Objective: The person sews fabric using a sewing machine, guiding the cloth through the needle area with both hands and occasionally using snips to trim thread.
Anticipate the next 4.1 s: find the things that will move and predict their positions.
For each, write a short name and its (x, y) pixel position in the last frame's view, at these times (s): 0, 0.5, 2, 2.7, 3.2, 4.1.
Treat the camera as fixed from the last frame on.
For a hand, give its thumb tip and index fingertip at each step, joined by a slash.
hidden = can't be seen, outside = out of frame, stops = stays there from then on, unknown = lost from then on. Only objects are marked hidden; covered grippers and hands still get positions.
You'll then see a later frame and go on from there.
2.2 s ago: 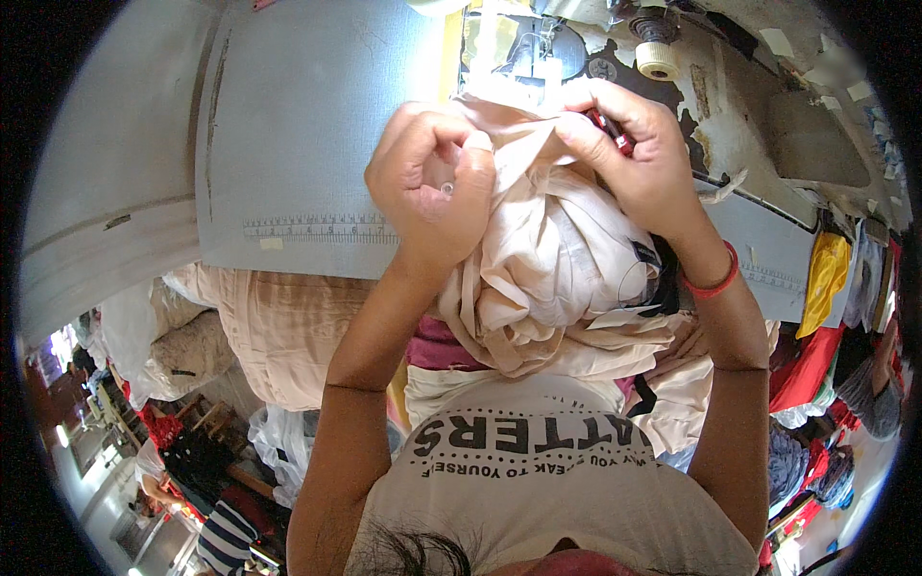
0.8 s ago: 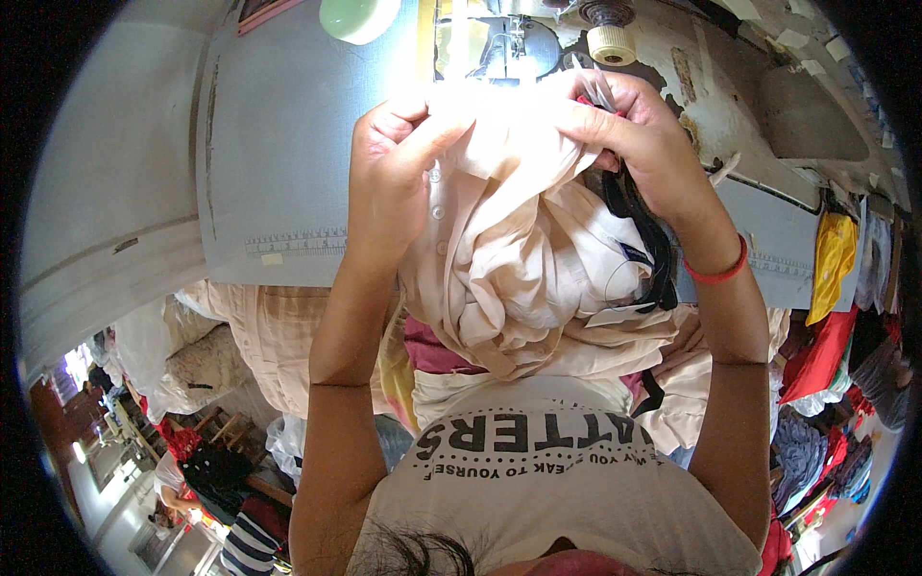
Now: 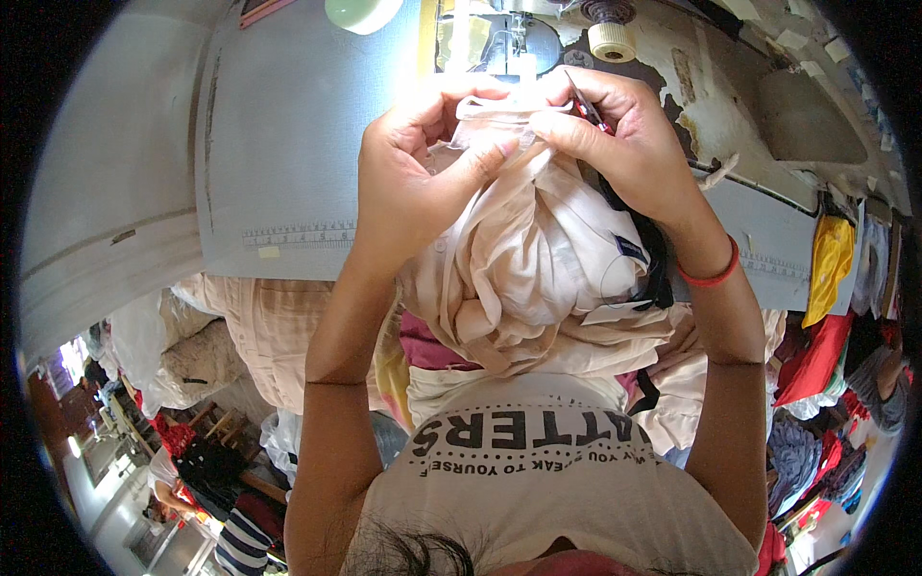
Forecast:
pale peach buttoned shirt: (519, 245) (521, 249) (528, 253) (524, 250) (515, 261) (521, 280)
red thread snips: (589, 109) (589, 122) (566, 109) (580, 116) (591, 194) (582, 214)
left hand: (507, 131)/(503, 97) (504, 131)/(508, 116) (507, 122)/(507, 123) (498, 130)/(493, 128) (474, 167)/(464, 167) (478, 199)/(502, 190)
right hand: (537, 127)/(557, 131) (530, 128)/(543, 126) (524, 127)/(532, 135) (529, 129)/(527, 128) (547, 174)/(541, 164) (544, 211)/(537, 213)

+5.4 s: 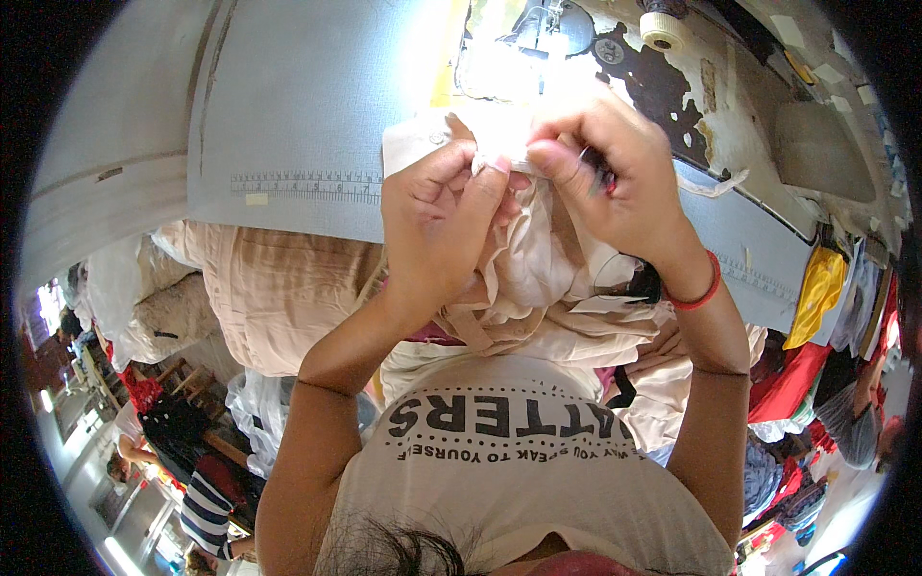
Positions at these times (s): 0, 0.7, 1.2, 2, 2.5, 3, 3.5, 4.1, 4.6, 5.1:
pale peach buttoned shirt: (530, 252) (536, 252) (537, 242) (525, 226) (538, 233) (535, 240) stops
red thread snips: (598, 170) (573, 147) (629, 136) (627, 115) (616, 120) (602, 127) (602, 131) (608, 130) (603, 111) (605, 112)
left hand: (499, 162)/(519, 168) (498, 151)/(526, 164) (482, 140)/(518, 156) (495, 110)/(502, 103) (499, 103)/(481, 81) (499, 117)/(484, 96) (504, 120)/(498, 104) (503, 114)/(502, 111) (517, 125)/(512, 101) (521, 121)/(513, 102)
right hand: (542, 158)/(545, 130) (549, 154)/(569, 124) (579, 145)/(594, 97) (569, 116)/(567, 113) (545, 117)/(549, 109) (529, 131)/(535, 109) (535, 124)/(539, 109) (533, 124)/(537, 106) (540, 111)/(548, 118) (536, 117)/(548, 116)

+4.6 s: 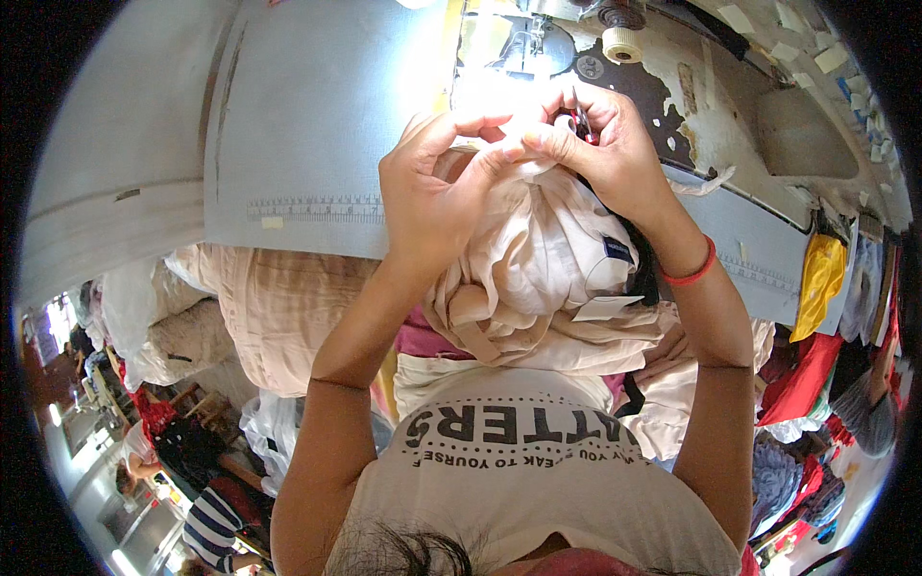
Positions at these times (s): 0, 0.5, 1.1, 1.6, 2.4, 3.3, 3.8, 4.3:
pale peach buttoned shirt: (526, 248) (525, 248) (521, 253) (515, 259) (517, 258) (530, 234) (521, 215) (511, 223)
red thread snips: (582, 124) (584, 125) (599, 181) (620, 202) hidden (623, 100) (625, 96) (622, 160)
left hand: (506, 144)/(500, 123) (510, 140)/(501, 123) (495, 146)/(489, 145) (475, 177)/(489, 186) (463, 167)/(471, 167) (477, 108)/(489, 77) (507, 103)/(504, 74) (479, 122)/(496, 131)
right hand: (524, 130)/(533, 135) (521, 135)/(533, 133) (552, 163)/(543, 149) (557, 188)/(559, 199) (567, 176)/(565, 174) (572, 97)/(568, 105) (579, 90)/(575, 99) (578, 159)/(575, 149)

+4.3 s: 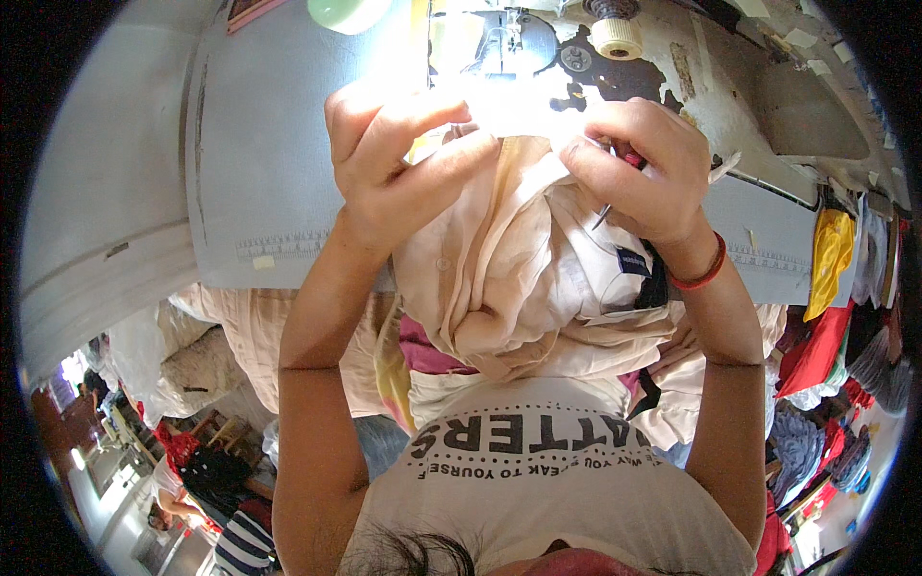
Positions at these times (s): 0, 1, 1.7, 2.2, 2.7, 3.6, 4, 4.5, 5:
pale peach buttoned shirt: (507, 248) (535, 262) (523, 264) stops
red thread snips: (622, 166) (615, 163) (552, 157) (553, 150) stops
left hand: (460, 137)/(479, 147) (509, 152)/(518, 138) (488, 147)/(486, 124) (492, 144)/(498, 121) unknown
right hand: (573, 167)/(569, 160) (570, 160)/(570, 161) (539, 154)/(528, 138) (528, 148)/(527, 150) (528, 150)/(530, 146) (530, 154)/(524, 132) stops

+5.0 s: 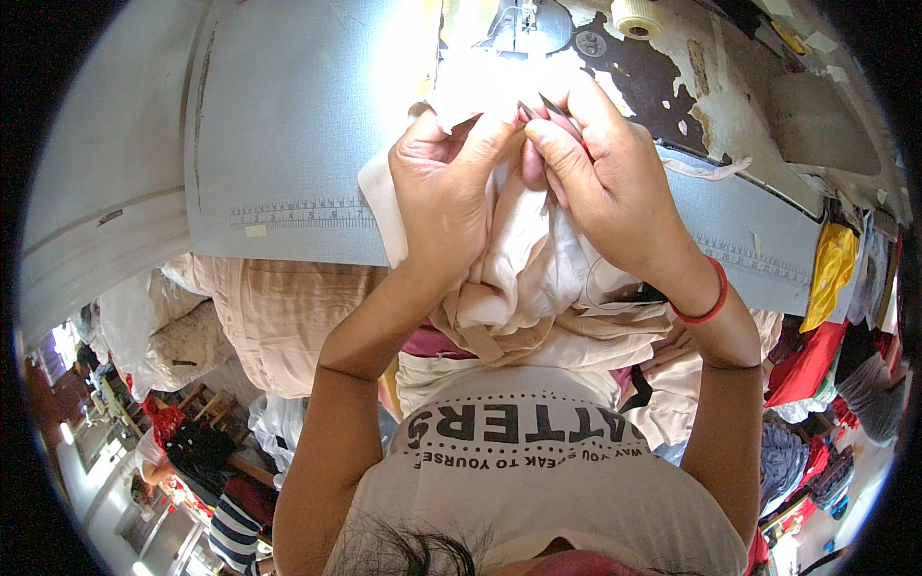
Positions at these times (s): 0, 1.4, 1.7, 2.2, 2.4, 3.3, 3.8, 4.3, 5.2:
pale peach buttoned shirt: (524, 252) (523, 247) (541, 226) (532, 233) (530, 232) (528, 232) (529, 231) (519, 218) (518, 225)
red thread snips: (565, 128) (560, 119) (600, 78) (613, 100) (611, 100) (622, 127) (613, 107) (628, 76) (597, 98)
left hand: (504, 116)/(508, 97) (512, 109)/(518, 95) (551, 72)/(554, 51) (471, 84)/(499, 70) (453, 86)/(479, 71) (435, 90)/(477, 73) (492, 105)/(498, 89) (483, 79)/(490, 59) (512, 102)/(512, 76)
right hand: (544, 132)/(535, 114) (536, 128)/(539, 103) (572, 83)/(587, 69) (561, 91)/(595, 54) (571, 97)/(583, 69) (583, 111)/(588, 98) (566, 94)/(566, 82) (587, 78)/(568, 79) (544, 100)/(545, 101)

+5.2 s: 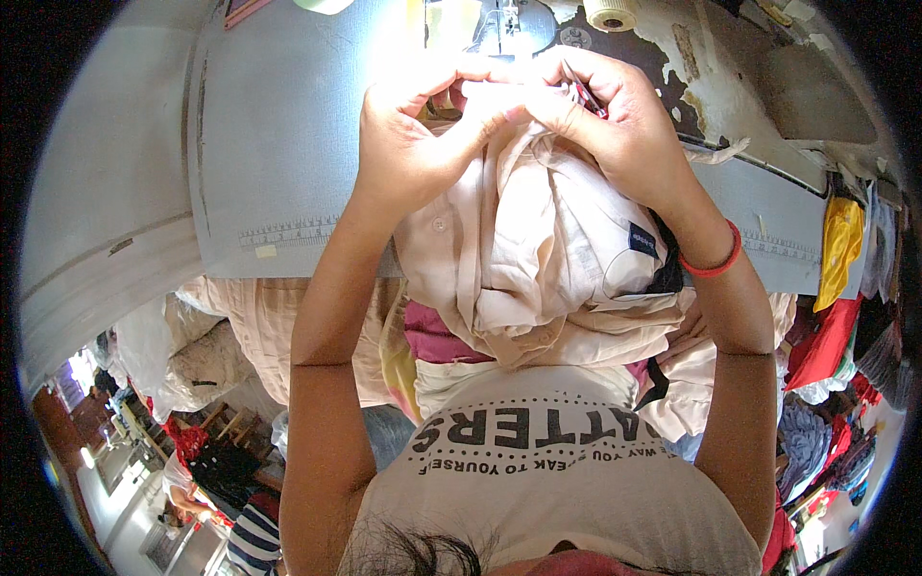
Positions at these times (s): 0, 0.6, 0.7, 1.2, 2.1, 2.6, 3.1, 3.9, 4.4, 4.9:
red thread snips: (585, 94) (592, 91) (593, 88) (593, 82) (596, 85) (595, 97) (576, 101) (595, 95) (599, 187) (608, 187)
left hand: (502, 106)/(499, 80) (481, 92)/(493, 82) (476, 90)/(489, 81) (491, 91)/(493, 76) (490, 95)/(485, 81) (490, 92)/(494, 82) (504, 97)/(499, 92) (493, 96)/(488, 81) (489, 137)/(497, 137) (493, 145)/(507, 146)
right hand: (533, 101)/(535, 102) (534, 101)/(533, 90) (532, 93)/(538, 92) (540, 93)/(541, 102) (540, 91)/(536, 91) (523, 100)/(527, 75) (532, 98)/(537, 99) (528, 103)/(536, 90) (555, 156)/(558, 144) (554, 162)/(545, 145)

